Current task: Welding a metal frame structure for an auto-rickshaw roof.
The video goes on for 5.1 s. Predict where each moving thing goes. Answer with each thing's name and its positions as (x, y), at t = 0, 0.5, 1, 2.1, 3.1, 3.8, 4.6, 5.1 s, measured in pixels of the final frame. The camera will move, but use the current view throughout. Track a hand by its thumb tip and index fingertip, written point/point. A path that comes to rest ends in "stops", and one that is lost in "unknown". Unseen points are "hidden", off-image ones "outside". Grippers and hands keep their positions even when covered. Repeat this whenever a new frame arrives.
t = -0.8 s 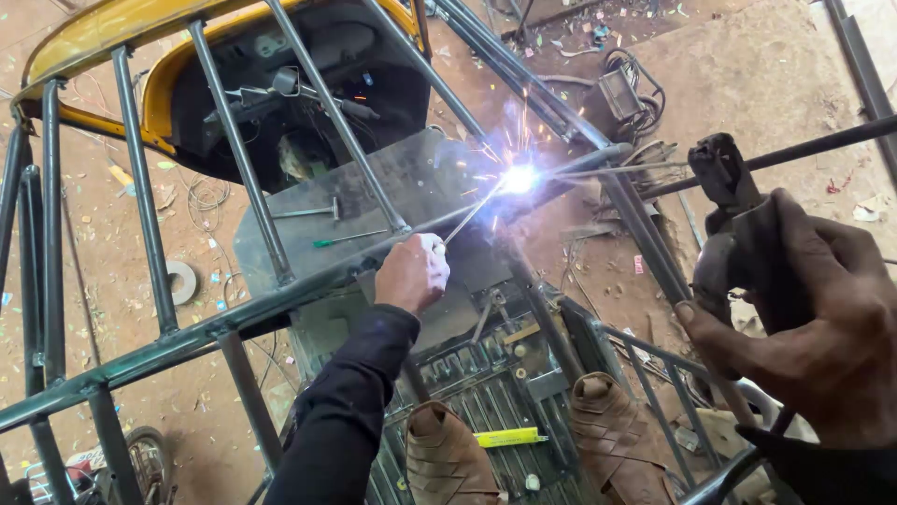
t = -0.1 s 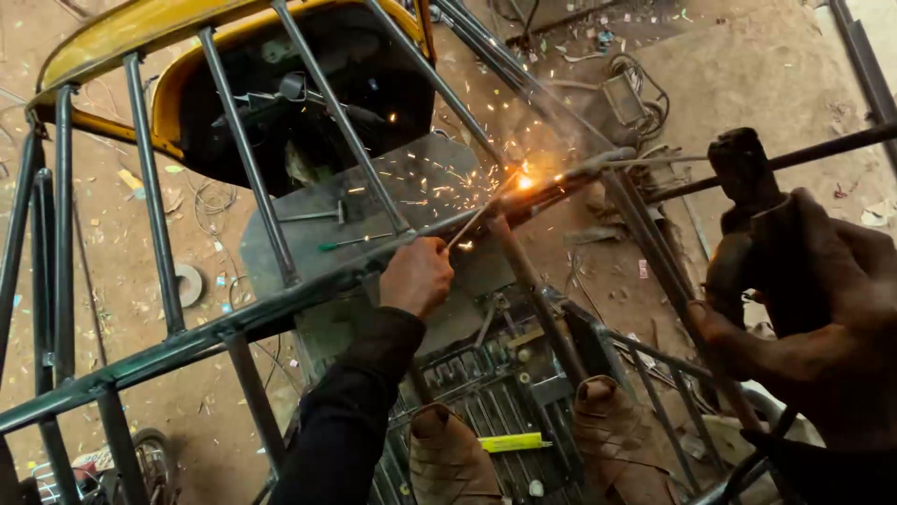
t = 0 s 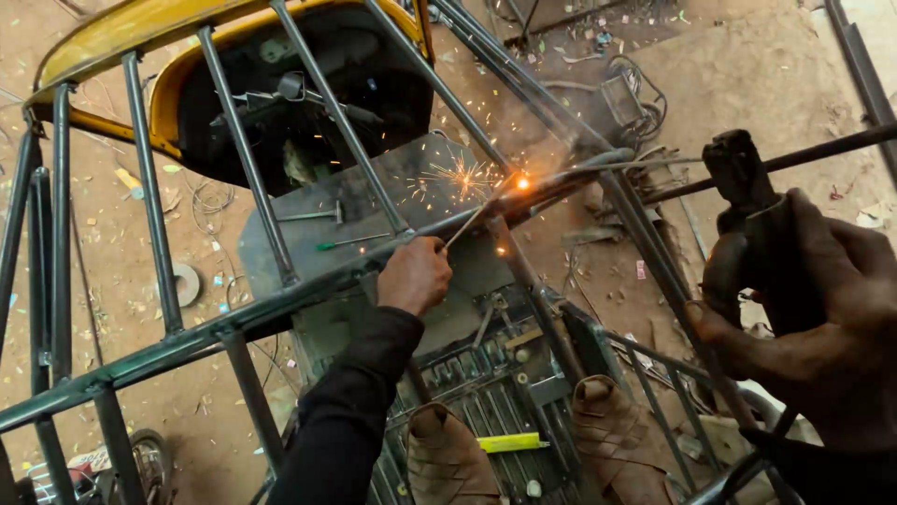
black electrode holder: (754, 230) (743, 231) (736, 231) (732, 229) (739, 227) (725, 227) stops
welding electrode: (628, 166) (617, 170) (613, 173) (630, 165) (615, 166) (607, 172) stops
left hand: (445, 248)/(442, 250) (444, 250)/(441, 249) (445, 255)/(446, 258) (446, 255)/(448, 260) (446, 252)/(447, 258) (447, 251)/(447, 257) (440, 270)/(443, 261) (446, 249)/(442, 250)
right hand: (702, 298)/(758, 219) (701, 314)/(788, 201) (689, 316)/(736, 220) (688, 307)/(751, 212) (687, 304)/(750, 221) (688, 303)/(732, 224) (678, 299)/(716, 227) (682, 306)/(763, 195)

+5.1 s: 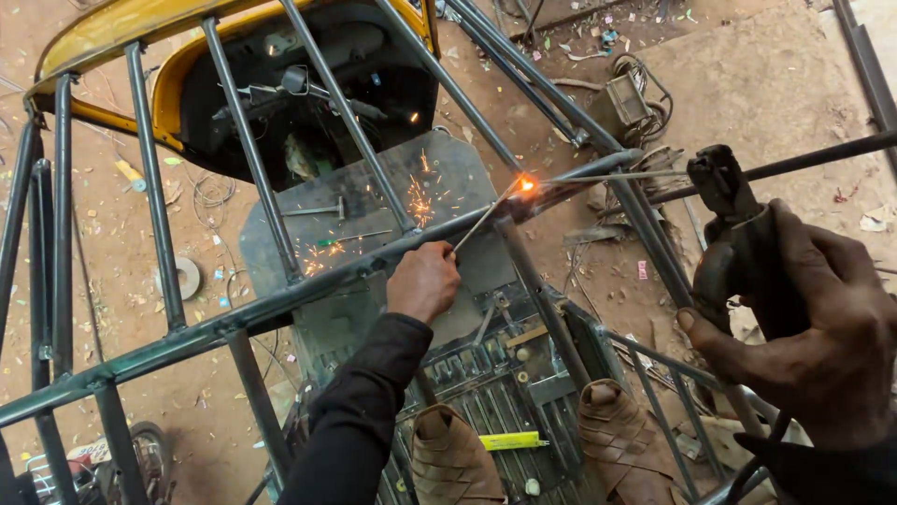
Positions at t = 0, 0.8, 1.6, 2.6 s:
black electrode holder: (740, 238) (762, 233) (751, 234) (753, 232)
welding electrode: (617, 177) (636, 166) (636, 170) (649, 165)
right hand: (697, 319)/(785, 208) (710, 306)/(797, 205) stops

